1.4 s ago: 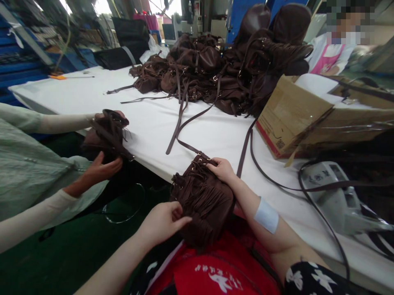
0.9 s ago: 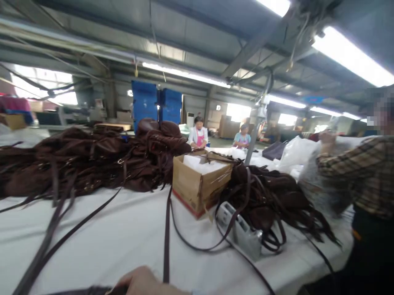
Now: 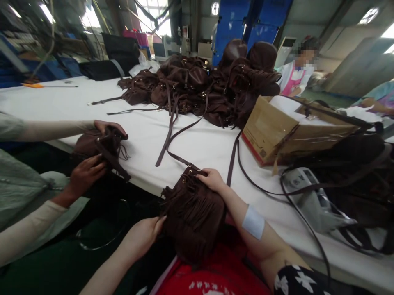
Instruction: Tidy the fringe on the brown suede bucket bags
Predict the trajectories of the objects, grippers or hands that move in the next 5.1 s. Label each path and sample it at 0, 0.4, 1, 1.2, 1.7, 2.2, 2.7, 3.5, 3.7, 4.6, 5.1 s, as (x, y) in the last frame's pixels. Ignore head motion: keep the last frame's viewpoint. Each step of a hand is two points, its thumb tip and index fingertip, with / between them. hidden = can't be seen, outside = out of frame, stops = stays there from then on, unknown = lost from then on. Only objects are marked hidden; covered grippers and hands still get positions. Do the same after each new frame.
brown suede fringed bucket bag: (193, 216) (198, 215) (201, 210) (197, 216) (197, 216) (200, 217) (199, 214) (198, 216) (198, 216) (197, 216) (196, 213)
left hand: (166, 217)/(163, 233) (182, 201)/(186, 192) (187, 194)/(186, 196) (182, 201)/(180, 204) (168, 211)/(172, 210) (184, 191)/(186, 187) (180, 196)/(183, 199) (176, 200)/(181, 199) (175, 201)/(179, 204) (175, 222)/(188, 215) (175, 226)/(182, 218)

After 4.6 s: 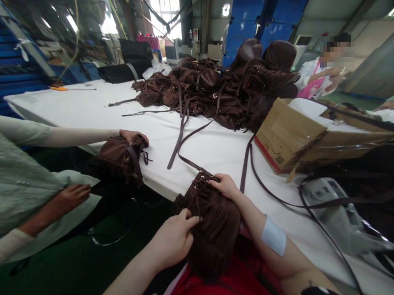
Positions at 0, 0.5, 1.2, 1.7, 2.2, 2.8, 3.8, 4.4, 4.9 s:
brown suede fringed bucket bag: (211, 223) (209, 220) (210, 221) (207, 210) (207, 221) (207, 221) (207, 222) (209, 214) (207, 223)
left hand: (189, 229)/(201, 222) (189, 233)/(195, 225) (196, 192)/(199, 190) (193, 191)/(195, 190) unknown

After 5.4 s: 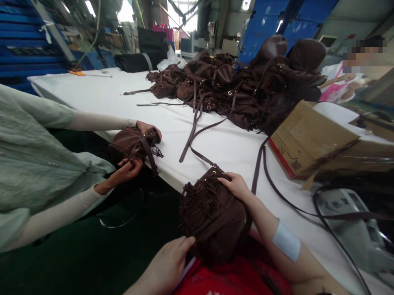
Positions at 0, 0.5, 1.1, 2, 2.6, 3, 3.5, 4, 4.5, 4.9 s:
brown suede fringed bucket bag: (214, 216) (214, 212) (214, 213) (215, 208) (214, 208) (214, 208) (212, 209) (215, 202) (212, 209) (208, 212)

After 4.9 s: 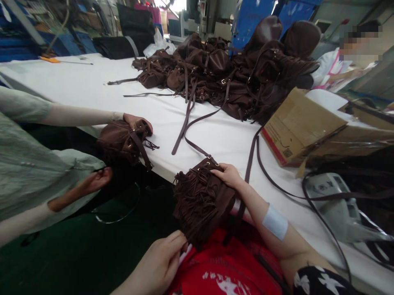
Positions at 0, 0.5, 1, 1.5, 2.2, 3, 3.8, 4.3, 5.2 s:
brown suede fringed bucket bag: (203, 202) (204, 201) (208, 196) (205, 201) (206, 203) (206, 202) (218, 199) (230, 204) (217, 201)
left hand: (179, 249)/(187, 256) (166, 247)/(170, 243) (207, 216)/(215, 218) (184, 245)/(189, 241) (180, 265)/(172, 280) (167, 248)/(169, 229) (207, 177)/(209, 172) (213, 202)/(213, 195) (256, 284)/(249, 284)
right hand: (212, 171)/(214, 172) (213, 170)/(213, 170) (213, 170)/(213, 170) (213, 171)/(214, 172) (210, 174)/(212, 176) (213, 172)/(213, 172) (205, 163)/(213, 164) (216, 160)/(222, 160) (215, 160)/(222, 159)

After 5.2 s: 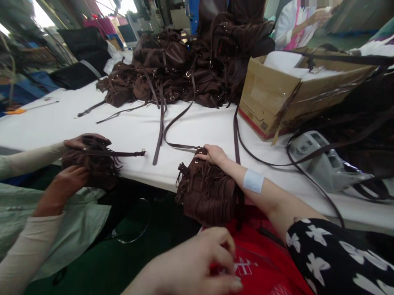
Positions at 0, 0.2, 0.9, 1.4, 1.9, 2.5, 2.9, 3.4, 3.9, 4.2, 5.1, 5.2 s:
left hand: (233, 260)/(229, 261) (210, 184)/(214, 177) (195, 179)/(197, 181) (188, 166)/(195, 164) (191, 166)/(194, 167) (165, 154)/(165, 154) (197, 189)/(199, 180) (195, 165)/(195, 167) (193, 165)/(190, 166) (195, 165)/(194, 166) (195, 196)/(193, 196) (197, 208)/(196, 205)

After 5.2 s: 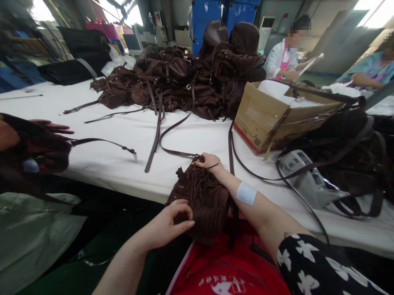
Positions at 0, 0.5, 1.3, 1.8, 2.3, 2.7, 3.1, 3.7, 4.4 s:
brown suede fringed bucket bag: (202, 202) (202, 198) (200, 203) (201, 203) (200, 201) (201, 202) (204, 201) (202, 202) (200, 193)
left hand: (192, 224)/(191, 221) (186, 223)/(194, 216) (166, 272)/(171, 259) (163, 288)/(166, 283) outside/(167, 291) (172, 215)/(178, 202) (176, 202)/(179, 206) (138, 243)/(141, 251) (193, 172)/(191, 156)
right hand: (193, 163)/(201, 161) (195, 163)/(201, 160) (194, 164)/(201, 161) (194, 164)/(200, 161) (194, 164)/(201, 161) (194, 164)/(201, 161) (194, 164)/(201, 161) (194, 164)/(201, 162) (187, 198)/(182, 186)

